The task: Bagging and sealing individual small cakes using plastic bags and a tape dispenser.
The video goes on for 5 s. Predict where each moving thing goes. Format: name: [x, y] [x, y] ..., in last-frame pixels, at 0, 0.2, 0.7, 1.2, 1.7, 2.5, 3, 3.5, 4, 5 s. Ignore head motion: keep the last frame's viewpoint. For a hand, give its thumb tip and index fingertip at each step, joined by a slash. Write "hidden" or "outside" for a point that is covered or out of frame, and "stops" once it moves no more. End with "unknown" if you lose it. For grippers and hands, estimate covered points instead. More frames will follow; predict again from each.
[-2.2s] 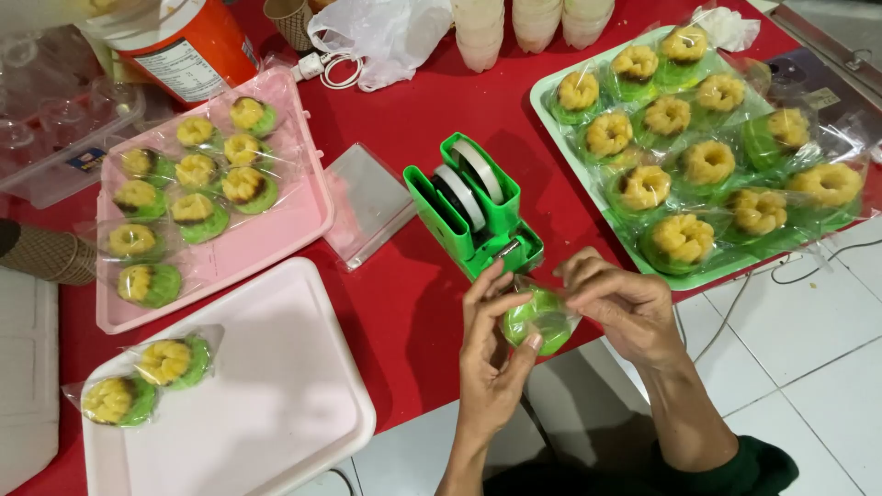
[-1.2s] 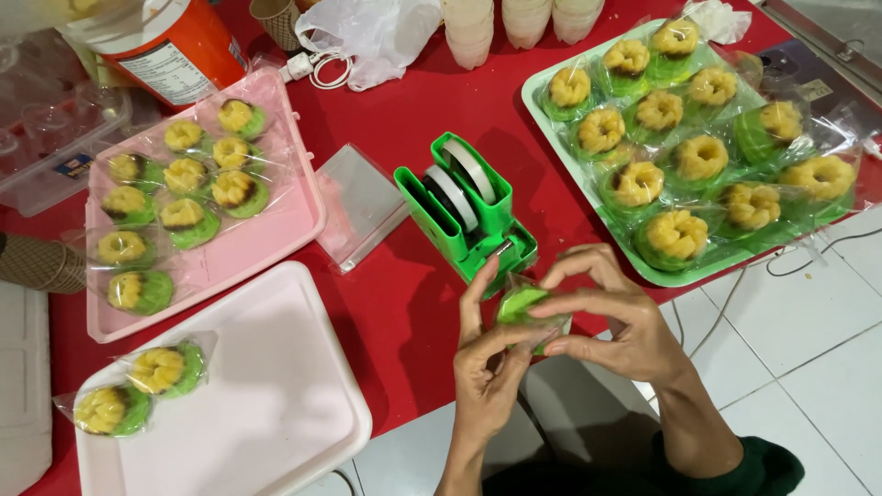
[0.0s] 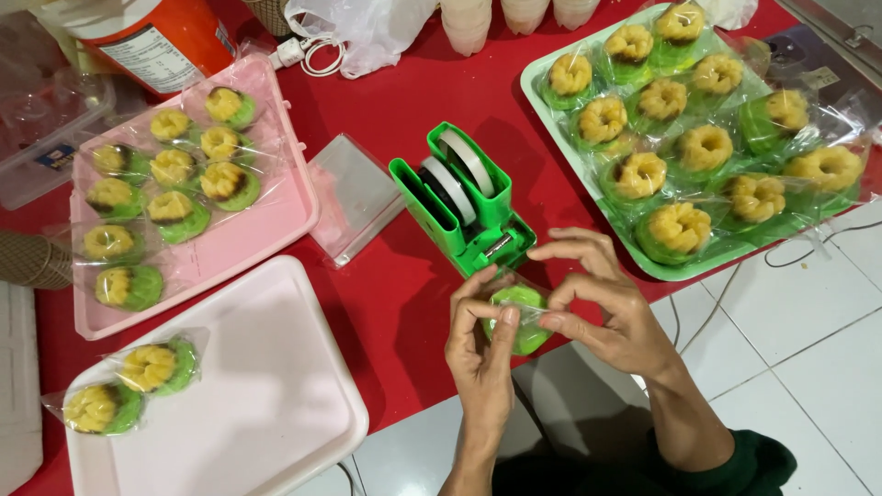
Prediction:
bagged green and yellow cake: [517, 317] [511, 314] [524, 321] [491, 329] [513, 332] [516, 333] [510, 323] [515, 336] [520, 349] [557, 393]
left hand: [512, 312]/[512, 322] [508, 307]/[475, 286] [532, 331]/[495, 280] [492, 341]/[473, 304] [518, 338]/[494, 274] [523, 341]/[494, 272] [518, 331]/[508, 291] [529, 353]/[526, 314] [540, 375]/[541, 339] [561, 424]/[575, 374]
right hand: [541, 320]/[549, 325] [537, 312]/[526, 260] [547, 316]/[526, 284] [529, 321]/[515, 266] [476, 231]/[484, 244] [508, 265]/[514, 275] [569, 320]/[562, 328] [551, 381]/[565, 377] [564, 363]/[582, 360] [582, 416]/[495, 322]

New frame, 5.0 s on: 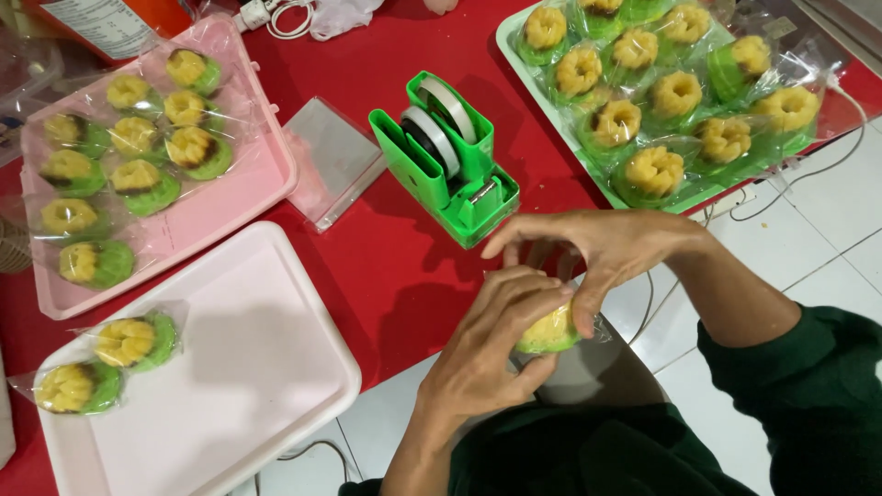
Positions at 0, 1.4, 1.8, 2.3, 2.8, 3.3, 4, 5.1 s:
bagged green and yellow cake: [549, 328] [243, 321] [207, 308] [187, 308] stops
bagged green and yellow cake: [95, 263] [95, 263] [95, 263] [95, 263] [90, 257] [61, 266] [382, 250] [523, 282]
left hand: [556, 350]/[568, 296] [244, 335]/[214, 312] [218, 330]/[149, 281] [159, 274]/[85, 259] [130, 263]/[62, 257] [80, 254]/[37, 280] [366, 285]/[363, 281] [425, 283]/[443, 240]
right hand: [577, 334]/[487, 263] [426, 318]/[398, 275] [448, 294]/[425, 265] [452, 292]/[429, 265] [445, 289]/[426, 266] [443, 291]/[422, 270] [385, 305]/[403, 208] [535, 236]/[502, 236]

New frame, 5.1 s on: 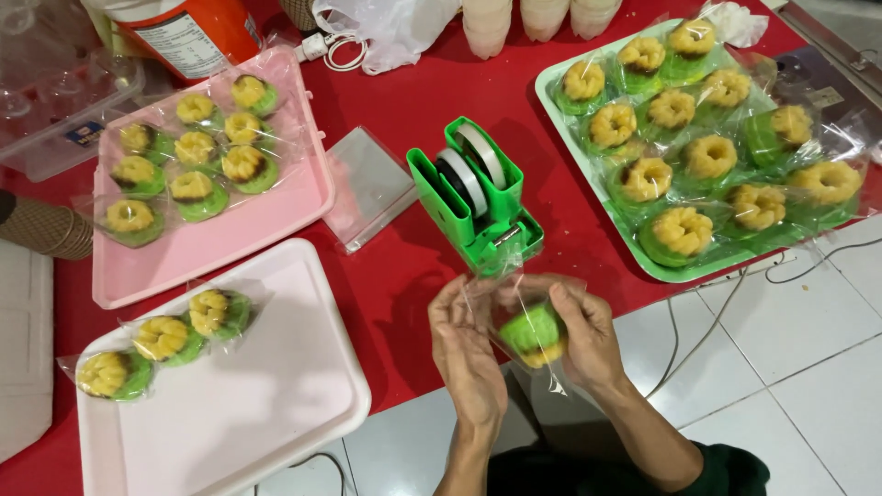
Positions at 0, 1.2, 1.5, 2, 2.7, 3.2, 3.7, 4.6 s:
bagged green and yellow cake: [535, 333] [550, 332] [551, 333] [555, 332] [556, 330] [549, 327] [554, 326] [553, 316]
left hand: [441, 323]/[463, 282] [478, 312]/[483, 278] [484, 302]/[492, 305] [494, 314]/[493, 298] [492, 300]/[492, 320] [478, 291]/[482, 294] [508, 309]/[516, 308] [491, 305]/[509, 284]
right hand: [553, 287]/[521, 283] [567, 276]/[553, 289] [572, 281]/[546, 292] [574, 274]/[550, 284] [586, 272]/[566, 282] [579, 275]/[554, 285] [584, 271]/[557, 281] [585, 257]/[578, 243]

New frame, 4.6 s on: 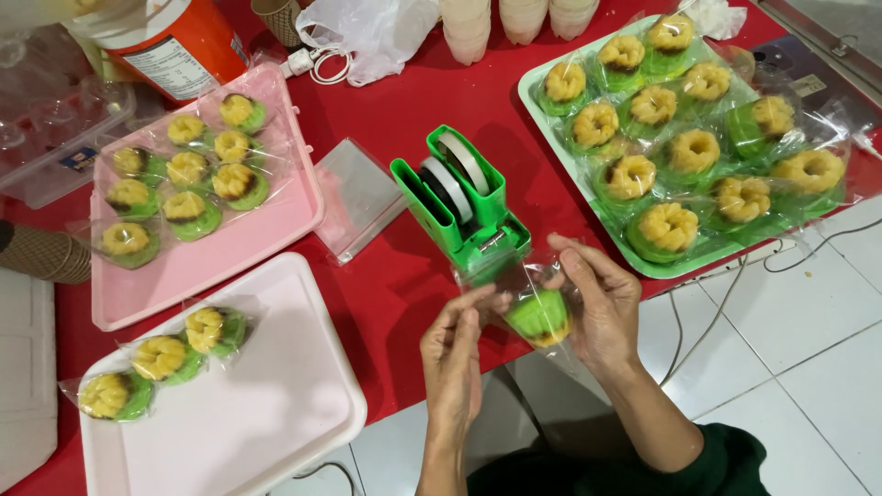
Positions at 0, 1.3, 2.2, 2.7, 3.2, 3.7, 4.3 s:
bagged green and yellow cake: [539, 317] [556, 335] [530, 311] [535, 318] [515, 314] [516, 319] [502, 316]
left hand: [474, 310]/[492, 288] [521, 291]/[531, 289] [551, 328]/[523, 297] [512, 297]/[509, 309] [508, 307]/[492, 302] [513, 327]/[480, 286] [505, 331]/[481, 295]
right hand: [567, 257]/[559, 243] [569, 295]/[550, 293] [551, 299]/[566, 236] [551, 280]/[569, 227] [528, 293]/[551, 230] [525, 300]/[553, 223] [526, 317]/[515, 283]

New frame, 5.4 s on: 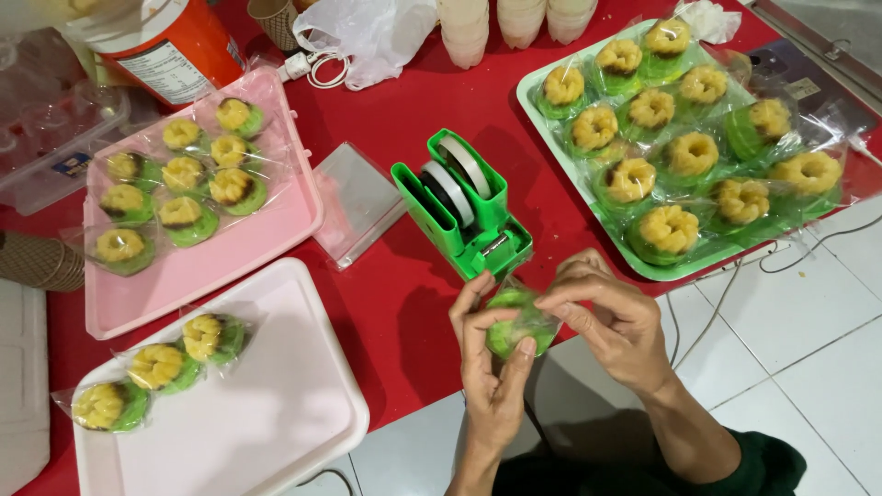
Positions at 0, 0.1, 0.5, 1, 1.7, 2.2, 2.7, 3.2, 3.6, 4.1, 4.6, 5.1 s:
bagged green and yellow cake: [521, 321] [521, 321] [525, 319] [522, 320] [513, 317] [488, 327] [486, 348] [488, 351] [496, 334] [498, 333] [495, 334] [504, 332]
left hand: [525, 342]/[518, 317] [528, 339]/[517, 307] [535, 335]/[527, 329] [535, 337]/[513, 318] [509, 320]/[482, 279] [489, 331]/[474, 295] [483, 350]/[480, 311] [487, 352]/[485, 314] [503, 338]/[487, 281] [506, 340]/[487, 277] [503, 335]/[490, 278] [515, 330]/[511, 293]
right hand: [551, 308]/[539, 304] [557, 309]/[542, 303] [559, 310]/[543, 303] [547, 330]/[537, 322] [526, 308]/[513, 276] [497, 325]/[493, 307] [497, 182]/[493, 177] [474, 235]/[486, 245] [471, 232]/[479, 243] [514, 279]/[516, 297] [523, 266]/[533, 279] [535, 379]/[569, 374]

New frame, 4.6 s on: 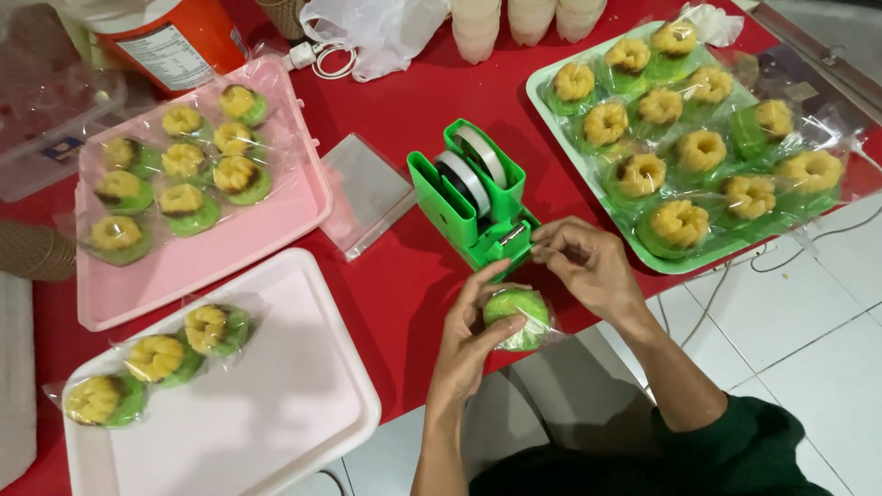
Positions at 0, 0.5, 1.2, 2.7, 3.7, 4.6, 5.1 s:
bagged green and yellow cake: [517, 318] [524, 317] [520, 318] [493, 318] [471, 341] [410, 374] [296, 349]
left hand: [526, 318]/[510, 263] [537, 314]/[531, 279] [552, 340]/[540, 293] [509, 325]/[488, 285] [489, 366]/[452, 316] [384, 367]/[388, 346] [264, 335]/[273, 322]
right hand: [541, 253]/[552, 266] [565, 358]/[597, 355] [554, 312]/[557, 308] unknown

